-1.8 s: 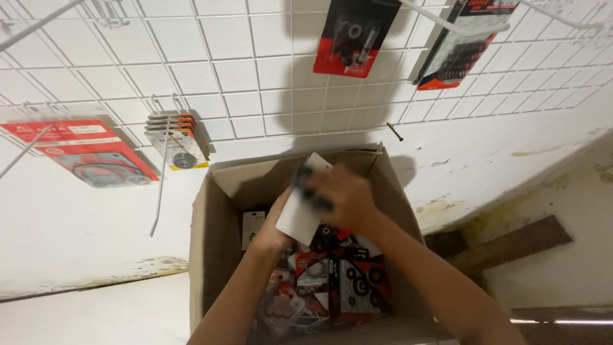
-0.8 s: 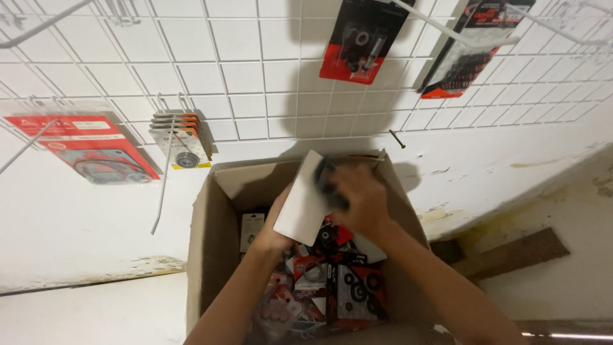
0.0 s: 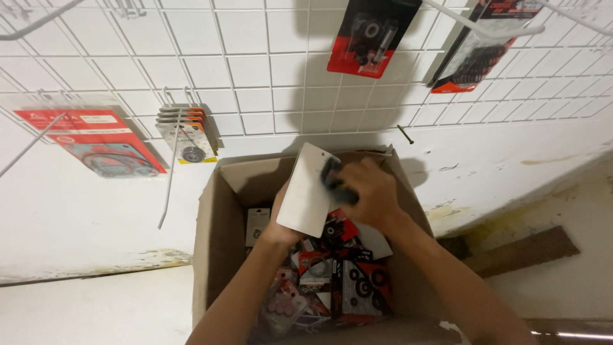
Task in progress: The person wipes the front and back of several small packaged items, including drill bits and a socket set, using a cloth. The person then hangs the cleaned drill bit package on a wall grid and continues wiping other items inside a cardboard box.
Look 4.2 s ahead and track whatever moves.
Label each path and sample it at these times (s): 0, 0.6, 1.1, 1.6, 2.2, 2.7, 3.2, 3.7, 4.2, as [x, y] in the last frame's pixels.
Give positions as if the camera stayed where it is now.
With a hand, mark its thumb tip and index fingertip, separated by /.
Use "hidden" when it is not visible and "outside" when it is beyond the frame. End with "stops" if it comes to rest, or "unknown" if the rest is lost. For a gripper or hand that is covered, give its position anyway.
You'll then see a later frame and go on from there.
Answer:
white-backed drill bit package: [308, 190] [317, 193] [320, 196] [319, 196] [318, 202] [322, 199] [311, 191] [307, 187] [318, 192]
dark gray and yellow cloth: [337, 182] [300, 237] [298, 235] [309, 212] [332, 180] [306, 207] [300, 238] [300, 228] [315, 190]
left hand: [307, 182]/[308, 179] [306, 186]/[307, 181] [305, 188]/[306, 181] [306, 189]/[306, 179] [310, 191]/[310, 178] [311, 191]/[310, 176] [306, 188]/[306, 171] [305, 189]/[303, 169] [309, 198]/[308, 175]
right hand: [336, 202]/[336, 179] [304, 248]/[293, 233] [300, 242]/[296, 236] [318, 230]/[306, 209] [322, 204]/[329, 170] [315, 218]/[302, 201] [304, 253]/[291, 237] [311, 239]/[292, 224] [313, 212]/[317, 195]

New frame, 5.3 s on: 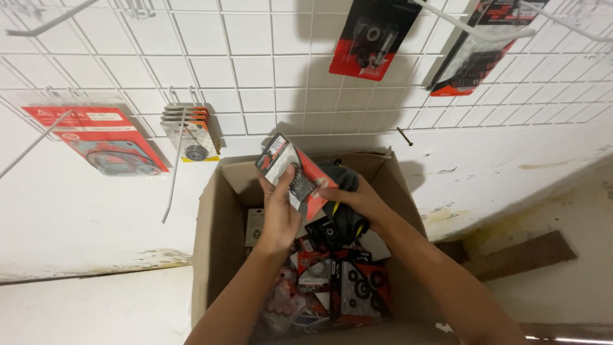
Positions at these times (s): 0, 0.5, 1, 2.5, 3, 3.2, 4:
white-backed drill bit package: [296, 178] [323, 196] [322, 199] [301, 192] [298, 188] [319, 201] [320, 200]
dark gray and yellow cloth: [343, 201] [316, 194] [342, 173] [316, 220] [324, 220] [345, 187] [347, 177]
left hand: [291, 168]/[271, 159] [295, 154]/[303, 147] [299, 173]/[324, 163] [280, 160]/[309, 164] [270, 163]/[308, 164] [294, 163]/[322, 169] [279, 160]/[288, 169]
right hand: [323, 198]/[325, 182] [320, 209]/[306, 191] [343, 177]/[336, 166] [309, 238]/[300, 231] [324, 238]/[312, 224] [344, 201]/[336, 187] [347, 180]/[342, 171]

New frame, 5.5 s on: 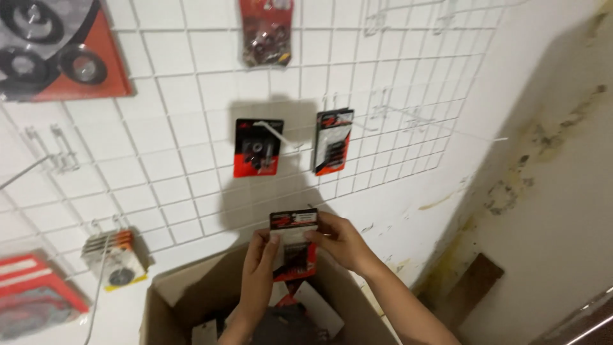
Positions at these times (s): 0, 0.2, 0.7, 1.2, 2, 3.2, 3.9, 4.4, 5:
white-backed drill bit package: [294, 244] [322, 220] [372, 173] [371, 172] [373, 173] [346, 154] [338, 159] stops
dark gray and yellow cloth: [285, 324] [285, 324] [285, 324] [285, 324] [285, 324] [285, 324] [285, 324] [295, 327] [292, 294]
left hand: [274, 240]/[284, 234] [300, 218]/[299, 211] [351, 163]/[348, 151] [350, 164]/[346, 153] [354, 162]/[352, 146] [332, 150]/[328, 145] [274, 294]/[273, 298] [273, 342]/outside [294, 340]/outside
right hand: [308, 237]/[302, 225] [337, 213]/[337, 199] [381, 162]/[399, 138] [384, 162]/[400, 136] [386, 163]/[401, 137] [357, 144]/[368, 124] [267, 272]/[268, 268] [313, 322]/[301, 306] [301, 302]/[301, 281]

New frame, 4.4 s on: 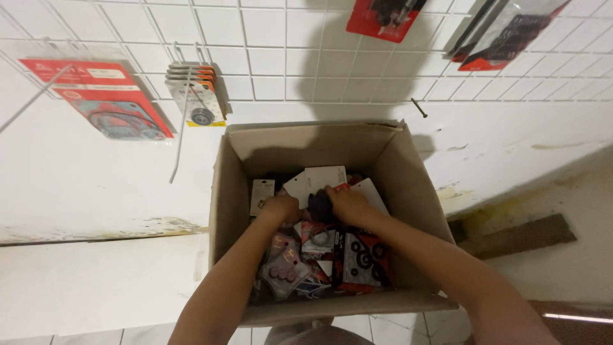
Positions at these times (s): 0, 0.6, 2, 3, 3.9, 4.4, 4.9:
dark gray and yellow cloth: [322, 205] [332, 177] [303, 162] [302, 170] [312, 164] [310, 178] [305, 171]
black and red socket set package: hidden [325, 209] [302, 185] [295, 182] [301, 187] [296, 178] [298, 181]
left hand: [296, 210]/[288, 214] [314, 213]/[304, 217] [270, 147]/[307, 153] [275, 146]/[302, 154] [287, 146]/[303, 152] [266, 137]/[276, 150] [265, 139]/[301, 150]
right hand: [339, 205]/[330, 188] [336, 186]/[341, 166] [325, 163]/[296, 151] [302, 188]/[293, 191] [300, 190]/[299, 192] [306, 192]/[293, 184] [310, 205]/[292, 171]

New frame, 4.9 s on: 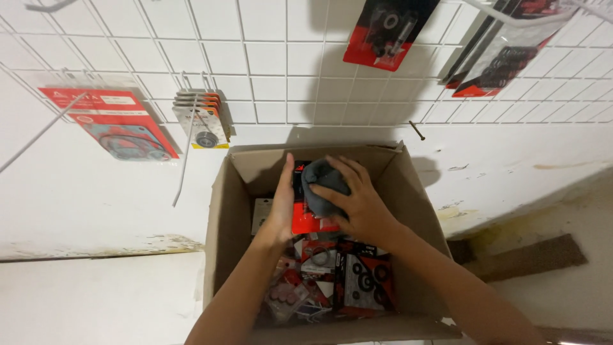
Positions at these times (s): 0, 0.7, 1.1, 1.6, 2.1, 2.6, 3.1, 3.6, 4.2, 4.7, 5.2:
dark gray and yellow cloth: [325, 188] [322, 193] [326, 187] [340, 173] [339, 184] [325, 194] [313, 212] [331, 207] [336, 177] [326, 195] [318, 207]
black and red socket set package: [314, 196] [320, 197] [329, 213] [319, 196] [307, 184] [291, 178] [293, 176] [308, 188] [324, 203] [324, 207] [318, 197]
left hand: [286, 155]/[318, 167] [294, 159]/[336, 182] [312, 177]/[328, 168] [290, 144]/[293, 156] [268, 138]/[296, 146] [238, 158]/[275, 148] [245, 162]/[280, 155] [269, 146]/[314, 149] [301, 155]/[296, 165] [308, 168]/[324, 180] [283, 159]/[328, 158]
right hand: [328, 220]/[311, 187] [324, 217]/[318, 196] [322, 203]/[317, 194] [339, 182]/[334, 170] [335, 192]/[331, 178] [324, 212]/[323, 198] [312, 225]/[310, 212] [329, 212]/[320, 189] [348, 182]/[333, 181] [329, 209]/[313, 211] [321, 220]/[310, 222]

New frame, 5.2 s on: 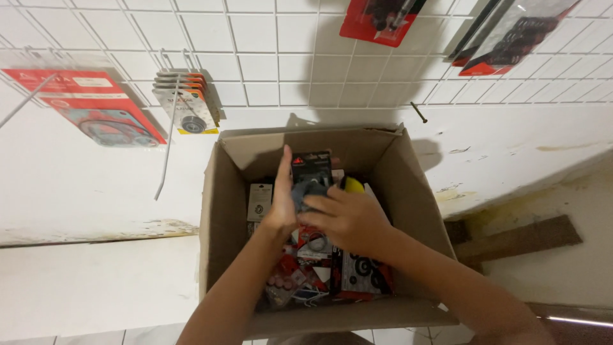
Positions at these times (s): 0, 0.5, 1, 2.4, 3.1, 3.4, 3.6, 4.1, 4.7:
dark gray and yellow cloth: [314, 197] [332, 169] [340, 162] [341, 161] [331, 176] [330, 188] [309, 210] [310, 214] [331, 167]
black and red socket set package: [313, 187] [320, 195] [322, 190] [320, 190] [300, 176] [291, 175] [296, 173] [297, 175] [326, 195]
left hand: [277, 148]/[324, 147] [295, 146]/[291, 156] [285, 151]/[289, 158] [287, 142]/[288, 152] [261, 140]/[298, 140] [242, 155]/[283, 137] [247, 161]/[288, 144] [247, 161]/[288, 143] [295, 153]/[323, 165]
right hand: [317, 211]/[305, 214] [344, 173]/[332, 172] [352, 173]/[337, 163] [346, 163]/[328, 156] [336, 184]/[327, 171] [332, 196]/[323, 186] [312, 220]/[297, 213] [310, 223]/[300, 213] [341, 173]/[329, 160]

